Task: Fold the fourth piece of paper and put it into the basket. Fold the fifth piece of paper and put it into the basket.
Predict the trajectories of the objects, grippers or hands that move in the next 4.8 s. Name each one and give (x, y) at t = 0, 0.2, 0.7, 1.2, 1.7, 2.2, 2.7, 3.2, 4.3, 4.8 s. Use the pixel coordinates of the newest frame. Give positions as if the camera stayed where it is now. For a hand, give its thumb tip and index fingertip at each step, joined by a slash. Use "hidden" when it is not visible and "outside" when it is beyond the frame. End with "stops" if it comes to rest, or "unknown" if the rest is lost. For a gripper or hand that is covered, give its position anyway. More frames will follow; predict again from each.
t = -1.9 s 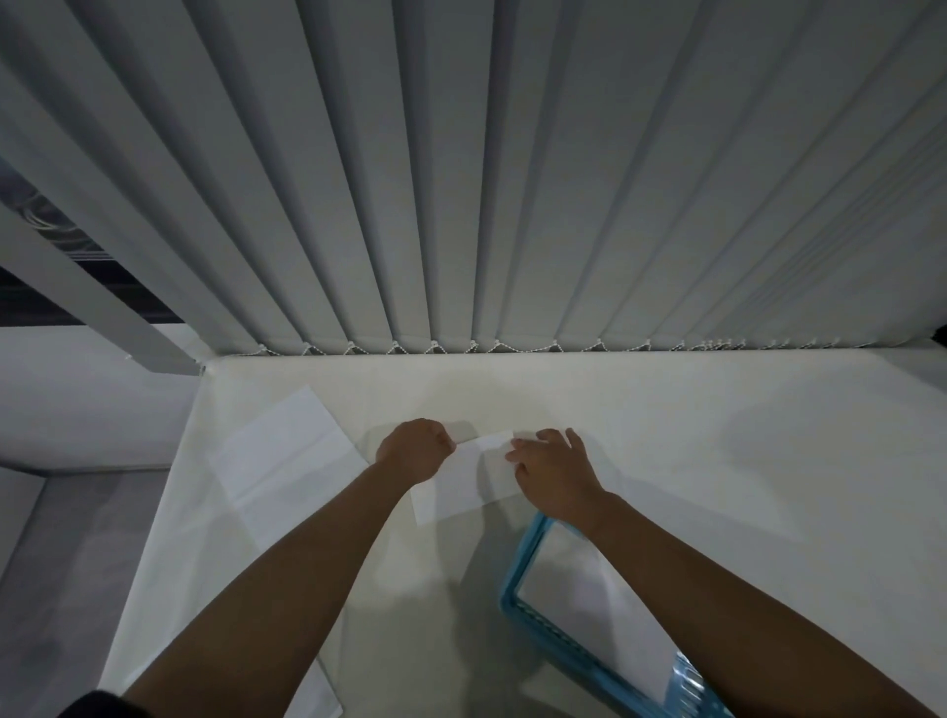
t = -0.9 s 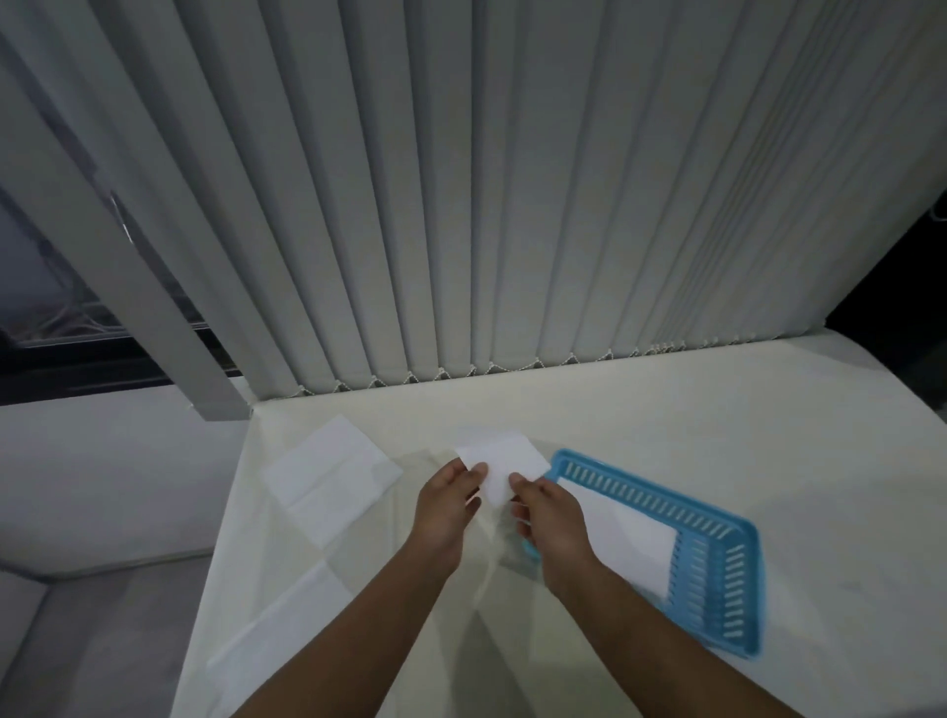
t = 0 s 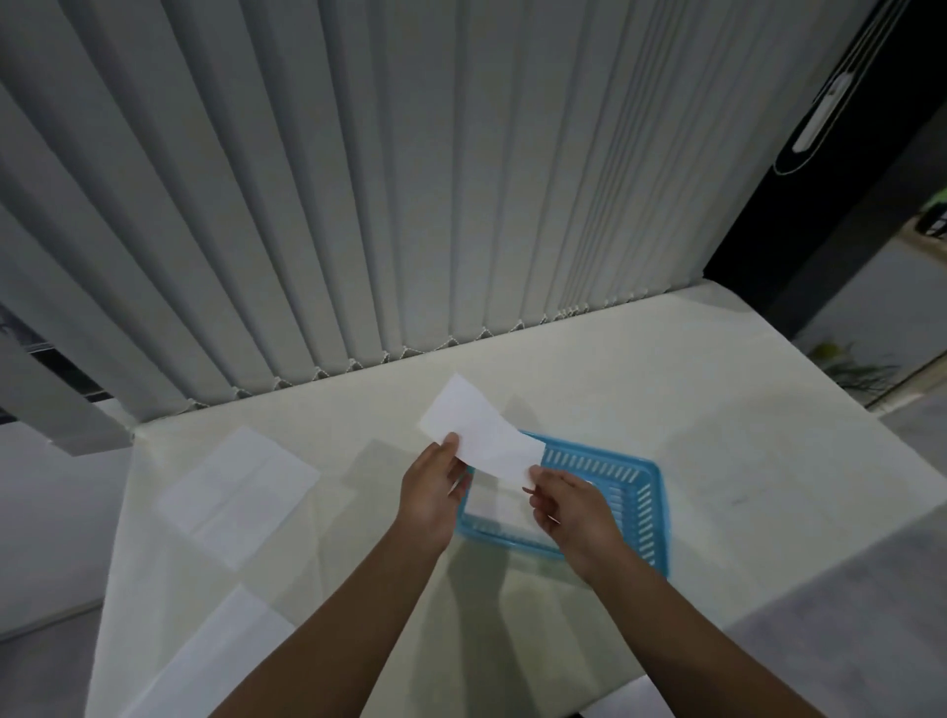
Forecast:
blue plastic basket: (567, 503) (567, 503) (567, 503) (567, 503) (567, 503) (567, 503) (567, 503) (567, 503) (567, 502) (455, 506)
white paper sheet: (481, 434) (493, 441) (523, 487) (539, 496) (532, 498) (530, 497) (535, 500) (537, 499) (531, 501) (419, 509)
left hand: (459, 436)/(467, 435) (471, 443)/(476, 440) (441, 457)/(447, 452) (452, 483)/(465, 474) (442, 487)/(462, 475) (444, 487)/(463, 474) (506, 483)/(500, 452) (530, 499)/(509, 459) (469, 459)/(475, 463) (343, 474)/(355, 474)
right hand: (530, 472)/(528, 478) (542, 472)/(550, 479) (571, 491)/(581, 505) (593, 501)/(596, 511) (588, 501)/(591, 511) (583, 496)/(586, 506) (584, 507)/(597, 533) (567, 507)/(573, 476) (623, 511)/(658, 491) (517, 498)/(547, 477)

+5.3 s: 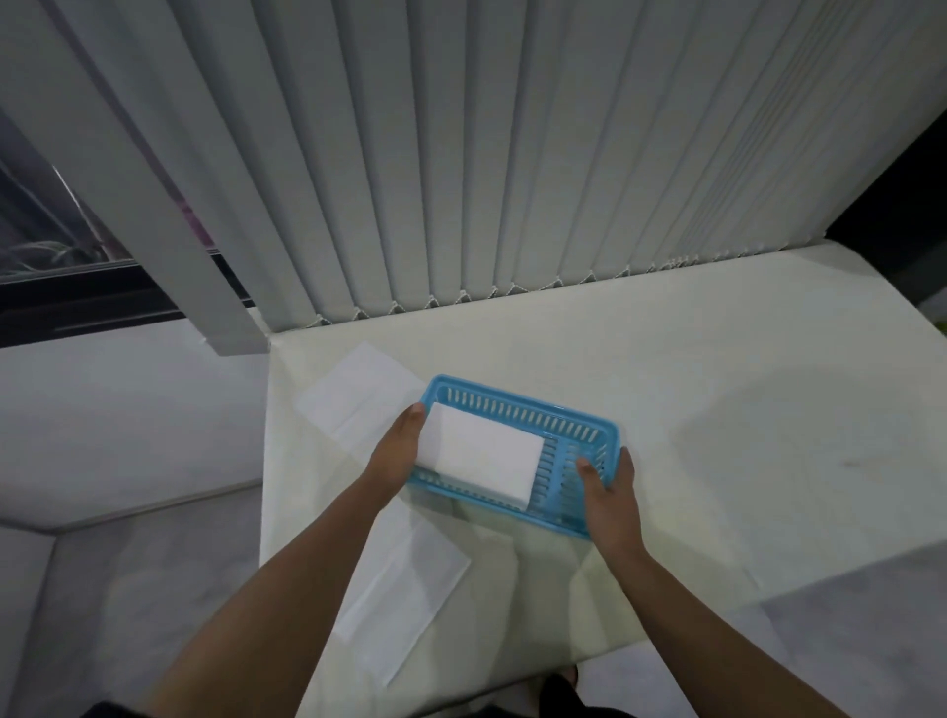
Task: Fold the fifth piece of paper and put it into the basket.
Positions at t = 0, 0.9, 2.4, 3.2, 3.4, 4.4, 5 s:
white paper sheet: (395, 585) (370, 584) (370, 610) (372, 612) (370, 619) (402, 493) (482, 458)
left hand: (418, 404)/(435, 414) (332, 542)/(295, 514) (357, 618)/(347, 568) (349, 584)/(324, 560) (358, 596)/(345, 592) (361, 470)/(377, 463) (384, 445)/(401, 433)
right hand: (580, 457)/(602, 447) (399, 535)/(393, 489) (391, 582)/(381, 540) (435, 605)/(435, 551) (452, 601)/(447, 569) (456, 507)/(461, 522) (538, 469)/(543, 476)

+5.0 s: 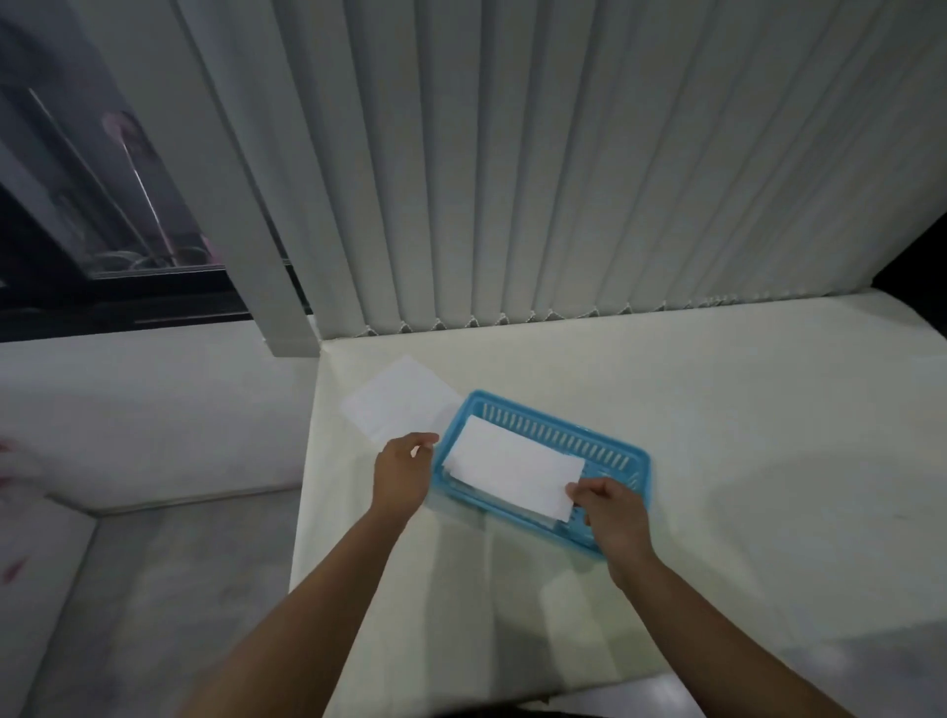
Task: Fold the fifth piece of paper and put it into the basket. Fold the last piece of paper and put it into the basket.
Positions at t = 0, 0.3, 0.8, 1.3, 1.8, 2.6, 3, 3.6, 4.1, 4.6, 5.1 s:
white paper sheet: (513, 468) (510, 463) (512, 462) (509, 461) (509, 462) (506, 463) (504, 460) (498, 457) (494, 449) stops
left hand: (421, 447)/(437, 438) (421, 444)/(446, 437) (422, 450)/(445, 443) (425, 450)/(446, 439) (428, 453)/(451, 439) (425, 457)/(450, 448) (426, 456)/(446, 444) (481, 468)/(478, 425) (462, 440)/(454, 399) (372, 402)/(353, 386) (358, 391)/(362, 388)
right hand: (568, 484)/(573, 491) (564, 479)/(568, 483) (569, 483)/(572, 485) (563, 478)/(566, 482) (561, 478)/(565, 482) (558, 479)/(564, 486) (555, 467)/(566, 450) (501, 485)/(534, 443) (508, 458)/(539, 419) (433, 378)/(438, 354) (415, 379)/(412, 345)

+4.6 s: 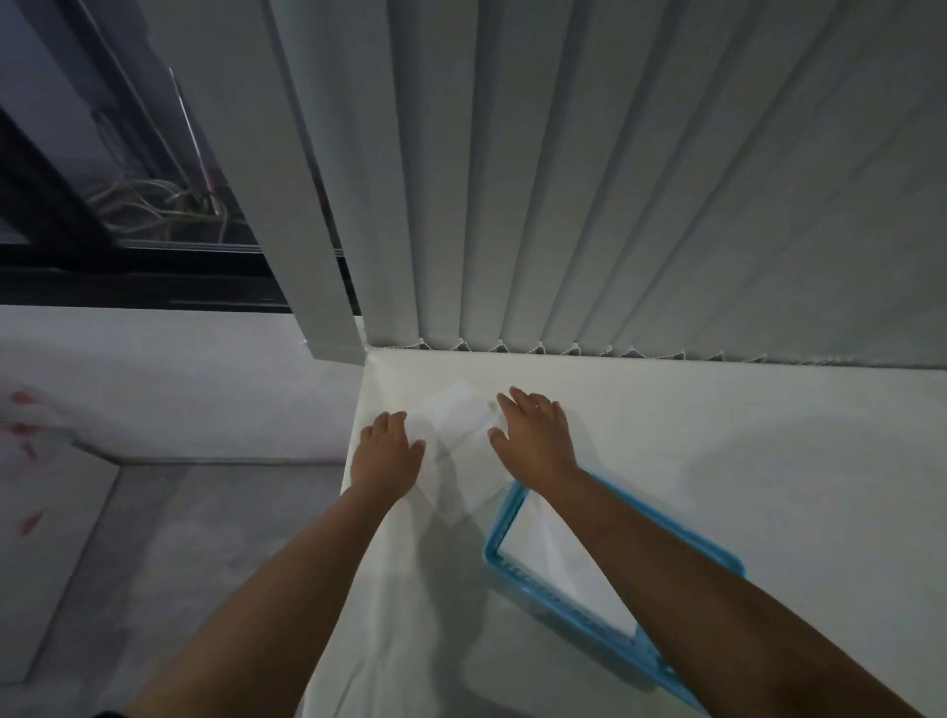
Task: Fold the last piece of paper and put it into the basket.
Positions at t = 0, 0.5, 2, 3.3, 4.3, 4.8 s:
white paper sheet: (456, 444) (448, 448) (444, 463) (594, 554) (586, 554) (578, 553)
left hand: (420, 440)/(400, 414) (405, 420)/(409, 415) (441, 459)/(446, 443) (490, 494)/(510, 488) (476, 519)/(507, 505) (481, 522)/(508, 503)
right hand: (494, 425)/(501, 393) (469, 415)/(469, 371) (481, 466)/(488, 508) (642, 583)/(648, 603) (642, 579)/(647, 598) (631, 577)/(640, 591)

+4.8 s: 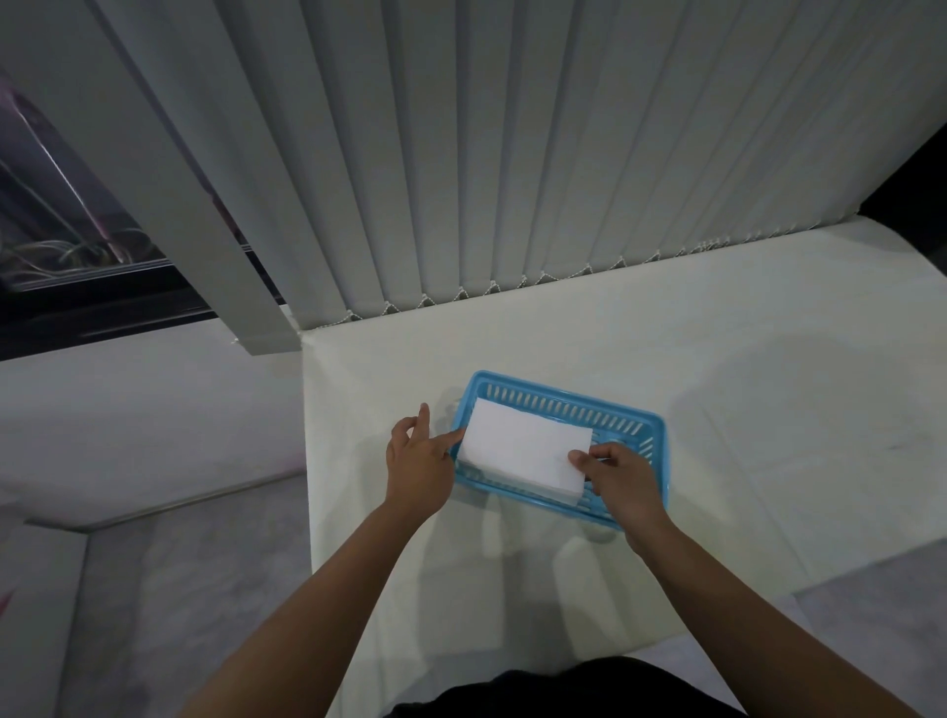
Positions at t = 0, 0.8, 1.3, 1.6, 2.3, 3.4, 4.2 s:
blue plastic basket: (561, 450) (561, 450) (561, 450) (557, 450) (671, 404) (834, 270) (835, 257)
white paper sheet: (525, 447) (524, 447) (525, 449) (526, 450) (631, 405) (802, 279) (810, 267)
left hand: (438, 447)/(460, 427) (494, 440)/(484, 398) (499, 452)/(484, 402) (452, 402)/(455, 408) (557, 369)/(577, 379) (760, 247)/(769, 264) (774, 248)/(795, 254)
right hand: (571, 450)/(581, 459) (540, 465)/(564, 420) (553, 466)/(581, 420) (622, 459)/(663, 457) (740, 396)/(733, 393) (891, 250)/(873, 269) (879, 232)/(863, 246)

